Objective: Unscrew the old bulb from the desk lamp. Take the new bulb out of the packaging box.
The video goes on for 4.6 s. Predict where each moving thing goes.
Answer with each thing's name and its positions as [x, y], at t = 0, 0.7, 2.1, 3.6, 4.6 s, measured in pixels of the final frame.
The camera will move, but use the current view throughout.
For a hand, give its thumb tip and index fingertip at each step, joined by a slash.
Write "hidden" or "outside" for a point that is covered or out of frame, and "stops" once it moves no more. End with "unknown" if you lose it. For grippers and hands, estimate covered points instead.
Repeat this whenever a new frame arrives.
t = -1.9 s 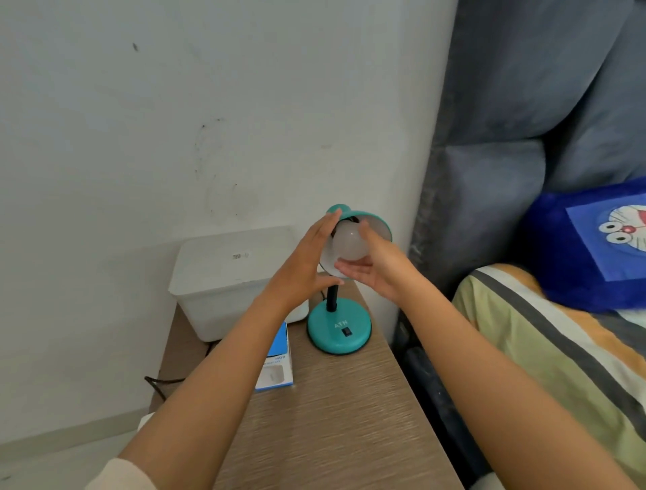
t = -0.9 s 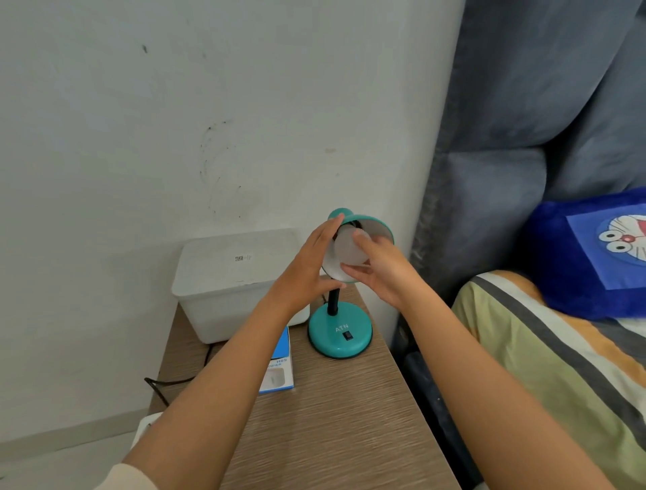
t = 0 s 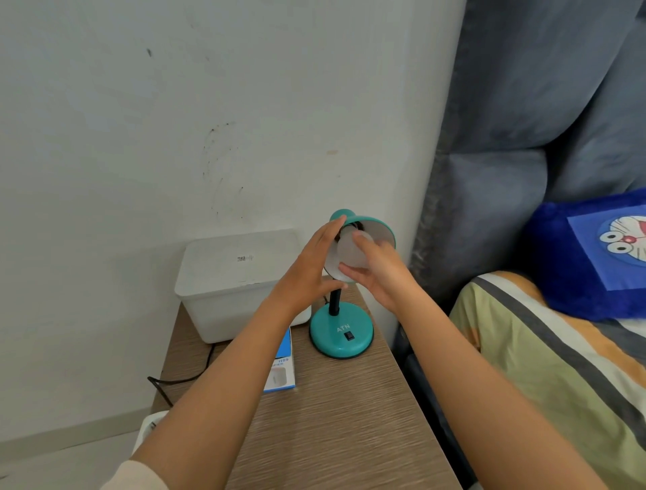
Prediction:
small white light bulb: [352, 247] [356, 248] [361, 252] [310, 361] [304, 369]
blue and white bulb packaging box: [282, 365] [282, 365] [282, 365] [268, 357] [267, 366]
left hand: [349, 282]/[343, 219] [350, 281]/[345, 219] [351, 280]/[344, 217] [285, 367]/[255, 320] [287, 371]/[256, 323]
right hand: [350, 232]/[356, 235] [349, 231]/[356, 235] [350, 241]/[358, 242] [302, 364]/[316, 330] [275, 343]/[276, 340]

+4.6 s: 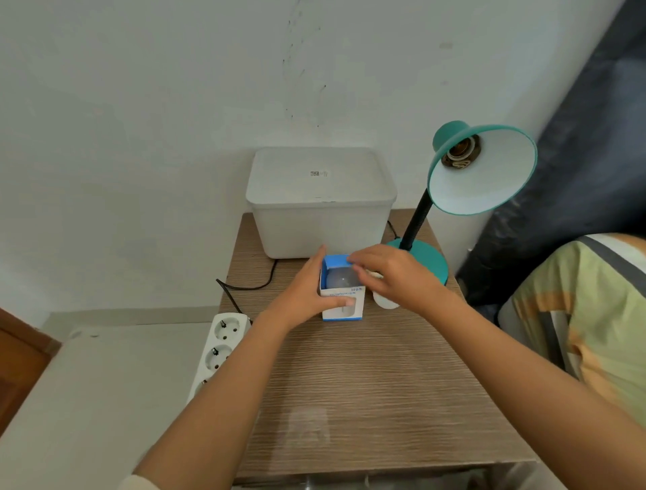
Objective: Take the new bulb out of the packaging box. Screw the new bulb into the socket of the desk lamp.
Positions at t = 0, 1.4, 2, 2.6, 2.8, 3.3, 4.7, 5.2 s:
larger white light bulb: [342, 279] [338, 281] [340, 276] [363, 275] [374, 274] [377, 251] [370, 265] [491, 199]
blue and white bulb packaging box: [342, 290] [339, 295] [340, 298] [338, 297] [340, 297] [341, 294] [343, 295] [348, 303]
left hand: [358, 299]/[325, 245] [352, 310]/[315, 242] [350, 310]/[315, 243] [351, 310]/[316, 244] [350, 307]/[312, 244] [353, 308]/[320, 244] [352, 306]/[322, 254] [443, 248]/[424, 162]
right hand: [351, 268]/[349, 265] [330, 287]/[331, 281] [326, 286]/[320, 265] [345, 280]/[362, 269] [358, 275]/[360, 260] [361, 242]/[367, 238] [358, 272]/[366, 248] [471, 192]/[488, 175]

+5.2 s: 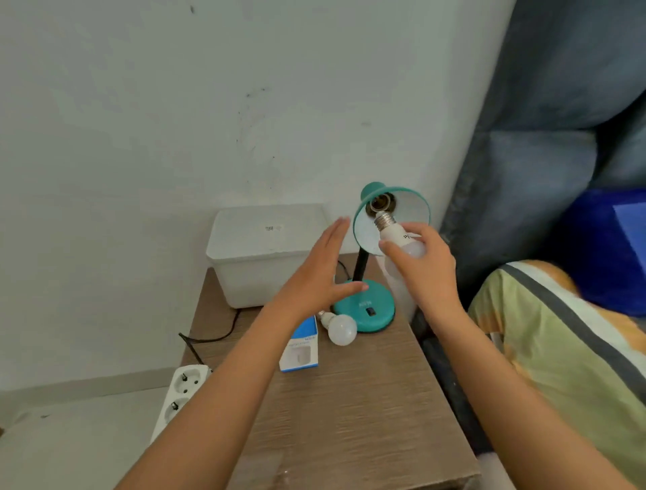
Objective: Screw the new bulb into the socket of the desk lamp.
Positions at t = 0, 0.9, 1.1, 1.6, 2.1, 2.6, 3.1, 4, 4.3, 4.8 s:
larger white light bulb: [403, 239] [394, 212] [396, 214] [395, 211] [391, 216] [389, 217] [393, 213] stops
left hand: [372, 282]/[350, 214] [379, 251]/[380, 184] stops
right hand: [382, 236]/[395, 222] [379, 214]/[404, 198] [383, 207]/[403, 203] [385, 205]/[397, 212] [378, 216]/[405, 201] [378, 209]/[396, 208] [390, 202]/[400, 209] [381, 211]/[406, 204] [386, 207]/[402, 211] [383, 207]/[401, 207]

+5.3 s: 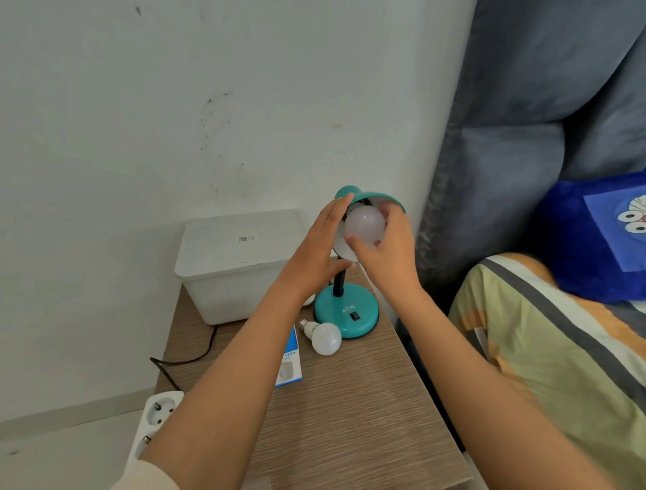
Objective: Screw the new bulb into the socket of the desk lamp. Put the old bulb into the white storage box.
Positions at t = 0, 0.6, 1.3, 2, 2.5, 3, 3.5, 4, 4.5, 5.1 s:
left hand: [354, 261]/[347, 196] [355, 261]/[346, 195] [358, 260]/[349, 194] [353, 260]/[347, 190] [323, 278]/[306, 241] [198, 271]/[183, 266] [207, 245]/[192, 237] [210, 245]/[195, 239] [197, 261]/[188, 247] [207, 261]/[184, 248]
right hand: [346, 228]/[377, 203] [349, 228]/[376, 197] [353, 223]/[384, 196] [356, 222]/[376, 211] [349, 274]/[359, 269] [288, 263]/[307, 252] [291, 232]/[305, 228] [294, 232]/[305, 233] [295, 243]/[313, 227] [287, 253]/[309, 228]

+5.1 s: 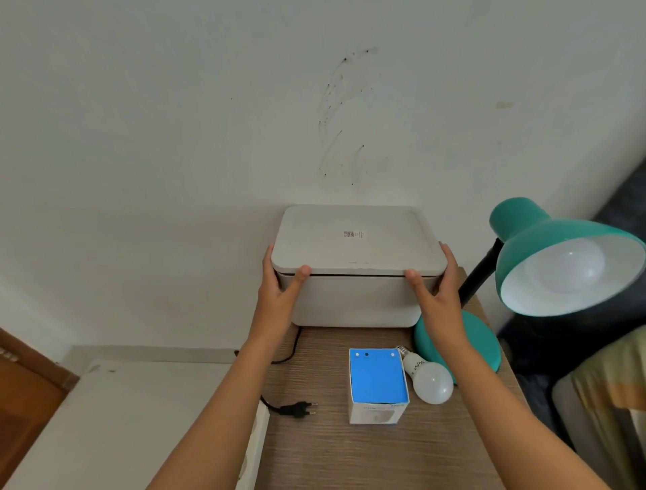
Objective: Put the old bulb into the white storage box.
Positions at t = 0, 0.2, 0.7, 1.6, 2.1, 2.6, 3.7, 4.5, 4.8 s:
small white light bulb: [429, 380] [429, 380] [429, 380] [429, 380] [429, 380] [429, 380] [429, 380] [422, 362] [428, 317]
white storage box lid: [356, 238] [356, 240] [356, 239] [339, 257] [389, 474] outside [386, 482] stops
left hand: [311, 265]/[283, 240] [310, 269]/[289, 239] [325, 274]/[302, 233] [299, 353]/[256, 257] outside outside [315, 349]/[298, 329] [341, 274]/[283, 238] [343, 276]/[282, 239]
right hand: [406, 270]/[436, 242] [404, 274]/[432, 243] [402, 252]/[430, 232] [406, 302]/[455, 256] outside outside [450, 430]/[459, 392] [408, 361]/[422, 343] [408, 320]/[425, 290]

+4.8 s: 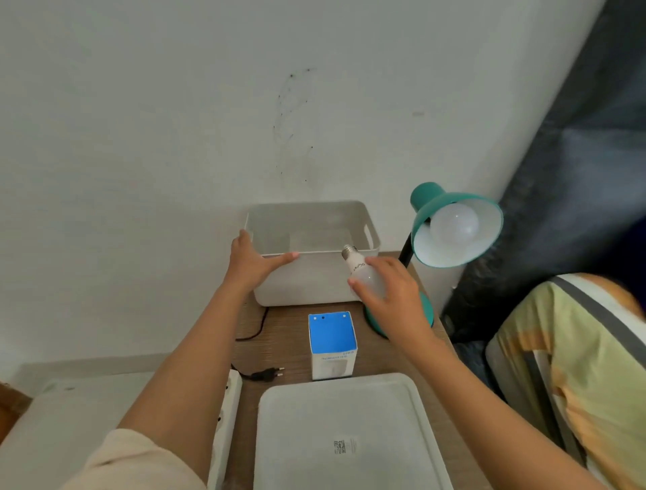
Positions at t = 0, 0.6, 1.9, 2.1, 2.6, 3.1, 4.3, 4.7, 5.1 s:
small white light bulb: [366, 276] [323, 222] [327, 219] [328, 220] [330, 226] [330, 226] hidden hidden hidden
white storage box lid: [347, 445] [347, 445] [347, 445] [347, 445] [347, 445] [341, 419] [309, 249] [314, 232] [314, 229]
left hand: [300, 252]/[246, 227] [298, 251]/[249, 224] [297, 251]/[243, 225] [292, 249]/[240, 224] [283, 362]/[258, 348] [289, 451]/[250, 423] [254, 247]/[237, 236] [270, 223]/[259, 225] [268, 218]/[259, 222]
right hand: [351, 278]/[364, 255] [310, 222]/[321, 226] [325, 226]/[332, 206] [333, 219]/[339, 203] [383, 337]/[388, 320] [413, 447]/[429, 410] [370, 247]/[373, 247] [367, 222]/[368, 227] [366, 219]/[366, 224]

